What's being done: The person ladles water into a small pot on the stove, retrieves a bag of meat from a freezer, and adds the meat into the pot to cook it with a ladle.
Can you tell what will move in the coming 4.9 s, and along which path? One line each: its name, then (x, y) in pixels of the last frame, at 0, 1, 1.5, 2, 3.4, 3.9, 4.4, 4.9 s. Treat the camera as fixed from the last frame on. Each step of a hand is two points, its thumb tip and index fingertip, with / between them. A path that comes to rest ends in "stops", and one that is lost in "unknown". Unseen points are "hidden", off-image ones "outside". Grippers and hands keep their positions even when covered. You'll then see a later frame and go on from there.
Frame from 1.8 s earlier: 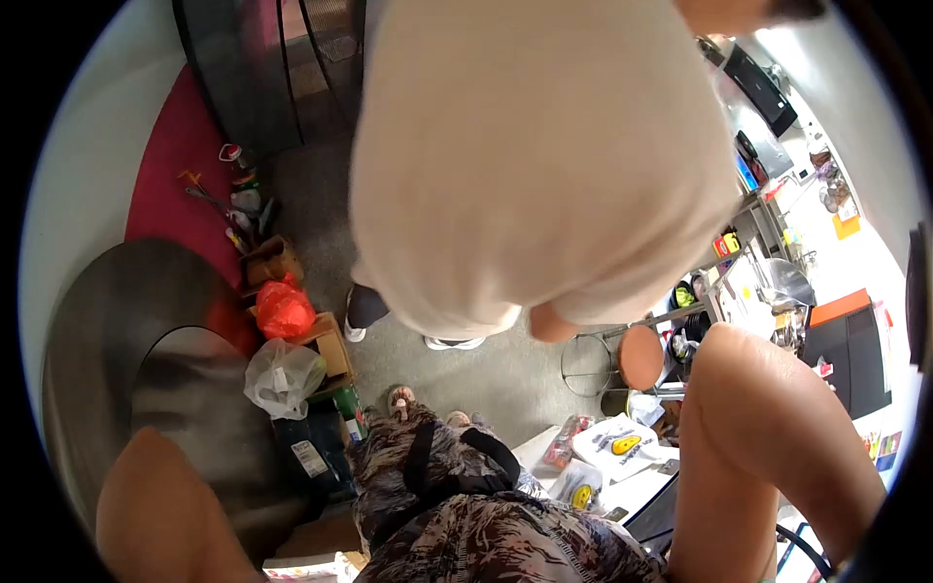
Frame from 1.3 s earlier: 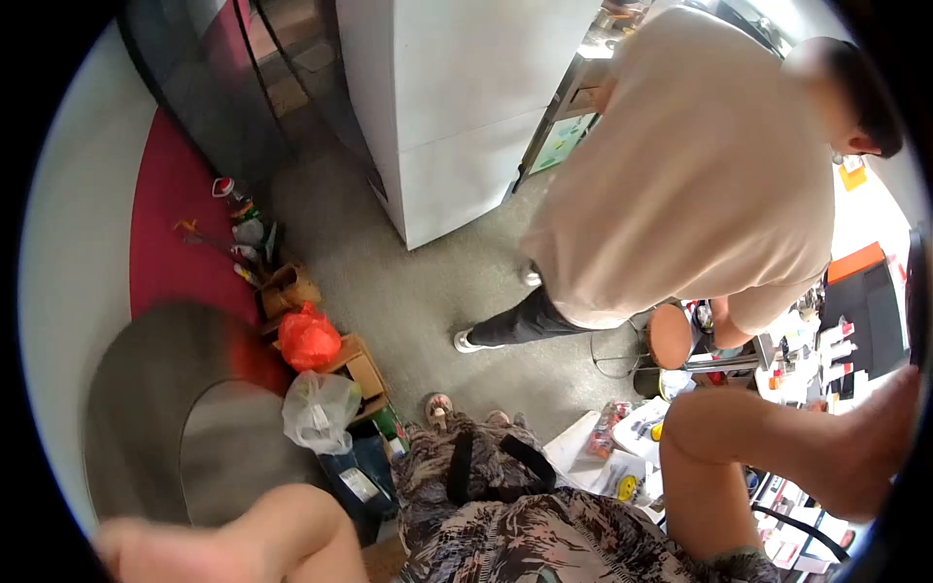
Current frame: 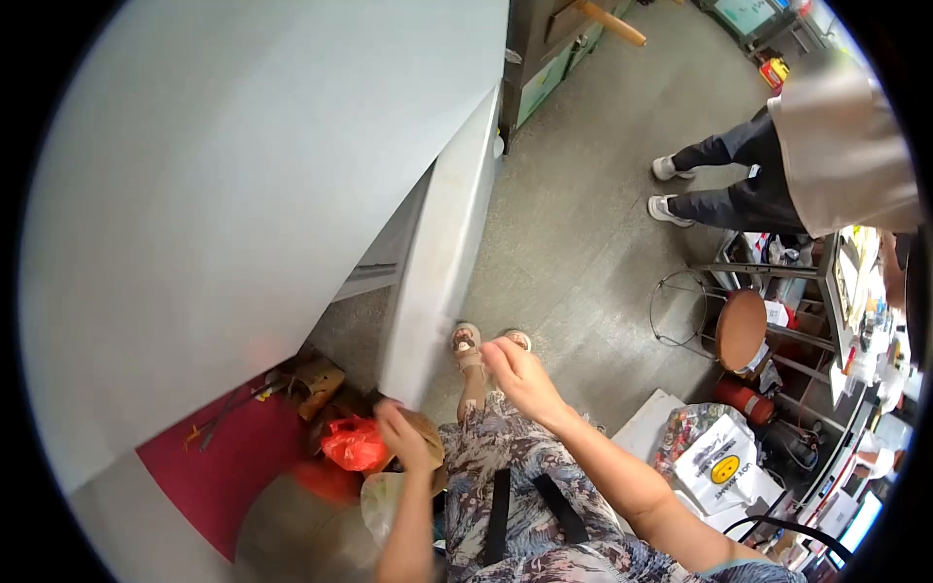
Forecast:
white lower freezer door: (442, 251) (606, 185) (592, 175) (580, 172) (605, 173) hidden hidden hidden
white plastic freezer drawer: (373, 259) (438, 192) (445, 196) (445, 193) hidden hidden hidden hidden
clear plastic bag of meat: hidden hidden (432, 211) hidden (793, 302) (821, 145) (806, 38) hidden
left hand: (388, 406)/(398, 407) (433, 237)/(428, 229) (461, 261)/(457, 253) (451, 266)/(461, 251) (719, 230)/(716, 207) unknown
right hand: (489, 349)/(487, 355) (677, 223)/(694, 205) (635, 221)/(650, 189) (408, 200)/(415, 191) (838, 304)/(836, 295) unknown

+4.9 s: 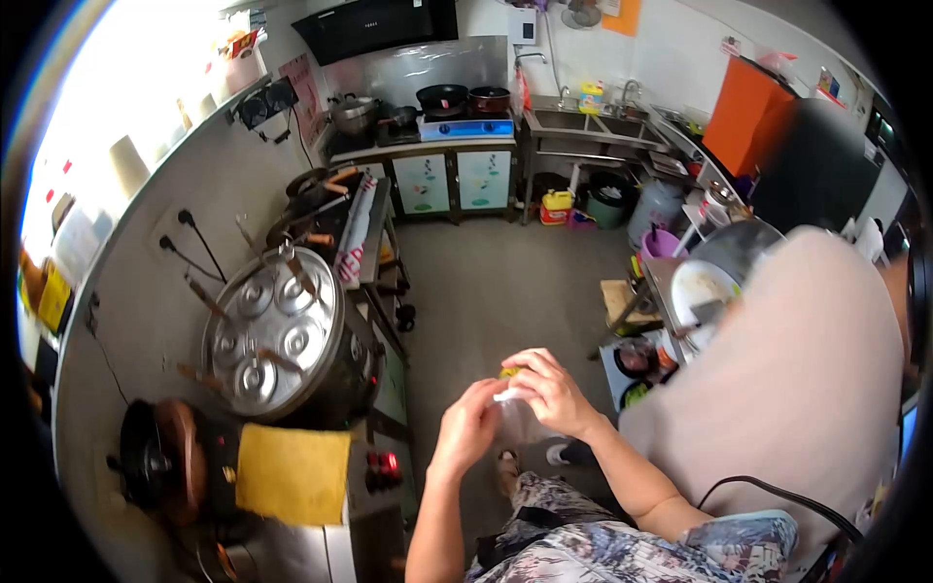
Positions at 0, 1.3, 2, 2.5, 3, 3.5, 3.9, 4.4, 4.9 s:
clear plastic bag of meat: (516, 411) (462, 121) (409, 113) (395, 118) (364, 114) (360, 122) (363, 129) stops
left hand: (494, 409)/(502, 386) (443, 101)/(442, 99) (399, 96)/(397, 96) (377, 102)/(380, 106) (351, 102)/(352, 103) (348, 113)/(348, 117) (350, 120)/(351, 119) (354, 126)/(352, 126) (346, 125)/(348, 125)
right hand: (518, 391)/(516, 386) (470, 105)/(467, 104) (409, 95)/(408, 98) (401, 99)/(400, 103) (371, 98)/(371, 101) (369, 105)/(370, 105) (369, 117)/(370, 118) (371, 118)/(371, 120) (361, 120)/(358, 120)

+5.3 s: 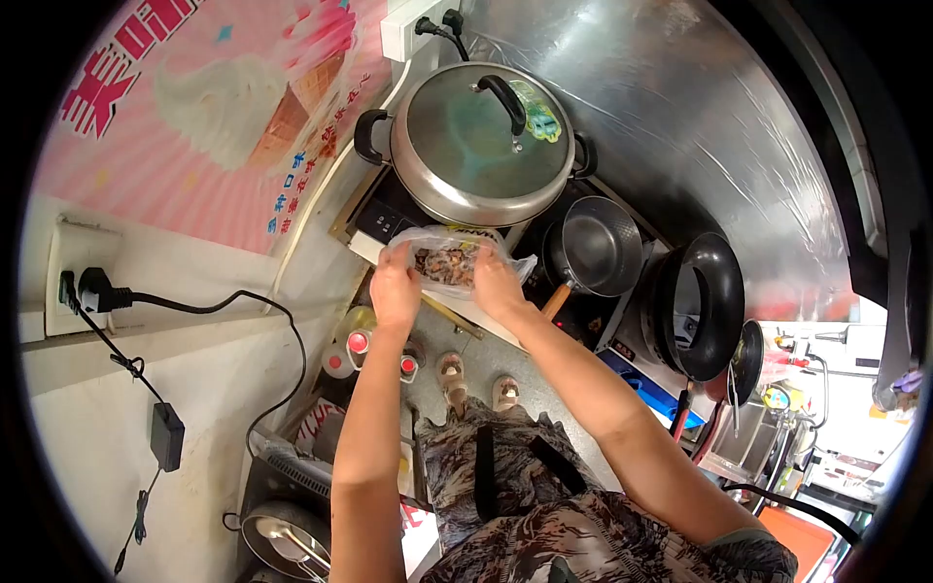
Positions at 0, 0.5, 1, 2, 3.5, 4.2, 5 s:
clear plastic bag of meat: (448, 262) (444, 259) (463, 251) (455, 240) (444, 238) (462, 242) (462, 231)
handful of meat pieces: hidden hidden hidden hidden (443, 245) (528, 239) (598, 235)
left hand: (409, 269)/(408, 242) (403, 277)/(396, 228) (398, 260)/(392, 215) (400, 241)/(397, 200) (413, 231)/(401, 186) (403, 244)/(399, 194) (410, 229)/(407, 182)
right hand: (478, 280)/(483, 246) (471, 274)/(476, 253) (403, 256)/(407, 237) (408, 234)/(413, 236) (458, 227)/(455, 224) (417, 253)/(417, 241) (416, 223)/(416, 222)

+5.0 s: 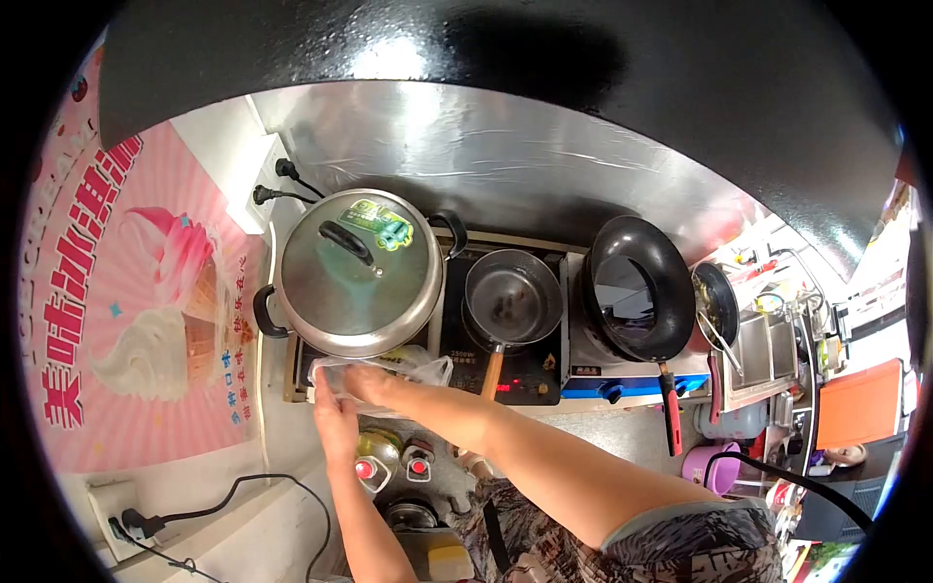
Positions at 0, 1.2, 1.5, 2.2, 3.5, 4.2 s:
clear plastic bag of meat: (386, 376) (380, 392) (379, 391) (371, 392) (383, 382) (385, 381)
right hand: (349, 386)/(350, 381) (372, 377)/(362, 382) (377, 376)/(363, 379) (383, 393)/(363, 374) (386, 385)/(370, 369) (379, 387)/(369, 371)

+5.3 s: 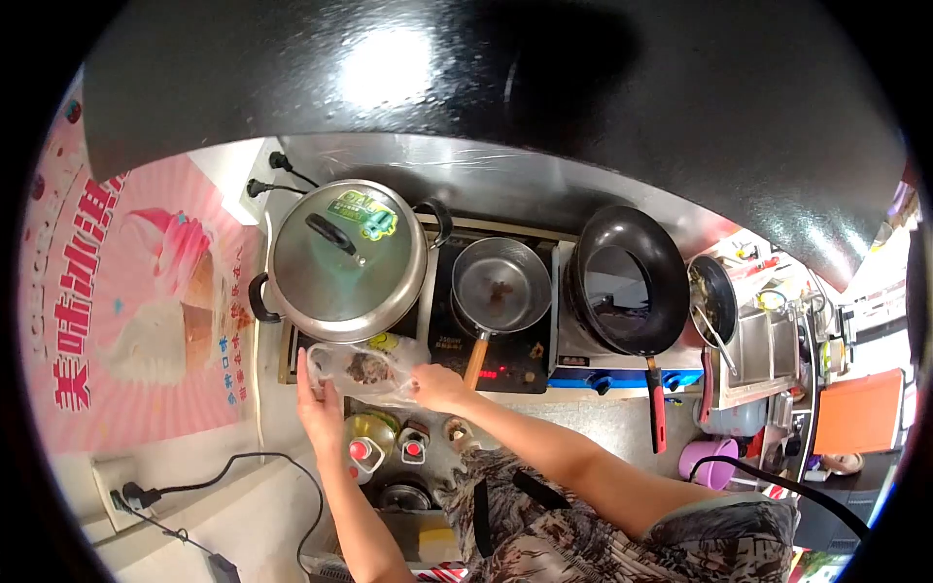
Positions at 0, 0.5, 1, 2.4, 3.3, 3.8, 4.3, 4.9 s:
clear plastic bag of meat: (364, 369) (369, 383) (409, 504) outside outside hidden hidden hidden
left hand: (331, 383)/(304, 354) (329, 399)/(332, 400) (425, 533)/(403, 513) outside outside unknown
right hand: (412, 391)/(420, 378) (388, 382)/(389, 381) (437, 527)/(423, 520) outside outside unknown

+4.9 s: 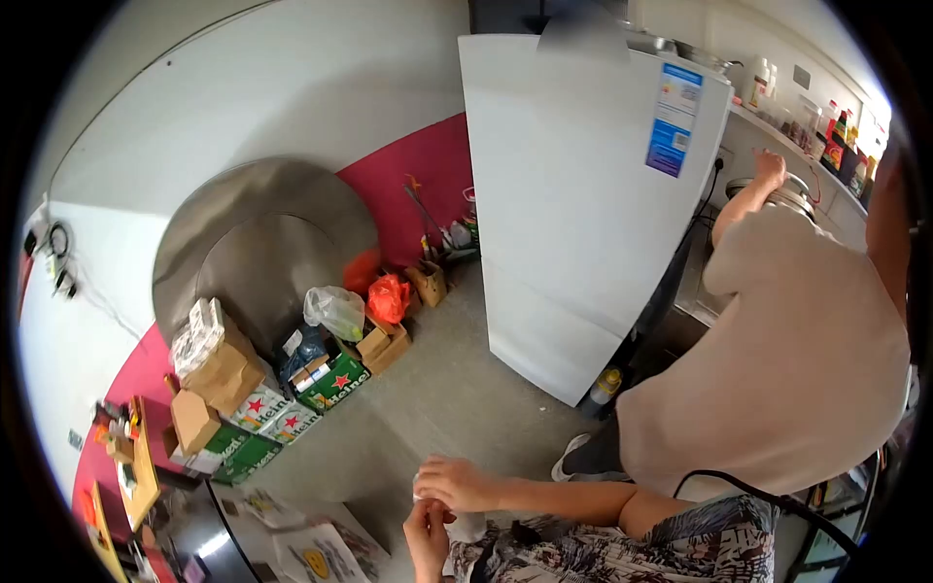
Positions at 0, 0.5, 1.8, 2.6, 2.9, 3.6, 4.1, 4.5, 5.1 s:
white lower freezer door: (551, 350) (551, 350) (538, 342) (588, 386) stops
white plastic freezer drawer: hidden hidden hidden (576, 302) (576, 302) (564, 314) (561, 315) (564, 319) (586, 305)
clear plastic bag of meat: hidden (335, 340) (406, 205) (505, 278) (522, 286) (547, 283) (581, 303) (582, 311) hidden
left hand: (435, 503)/(441, 506) (327, 338)/(334, 345) (397, 198)/(398, 205) (494, 254)/(490, 257) (511, 260)/(506, 263) (541, 249)/(542, 251) (568, 281)/(573, 282) (569, 309)/(584, 306) (523, 296)/(533, 296)
right hand: (424, 495)/(425, 492) (431, 325)/(438, 320) (445, 301)/(446, 306) (556, 355)/(568, 354) (575, 296)/(575, 301) (555, 334)/(548, 329) (548, 336)/(544, 333) (551, 337)/(544, 333) (575, 295)/(571, 301)

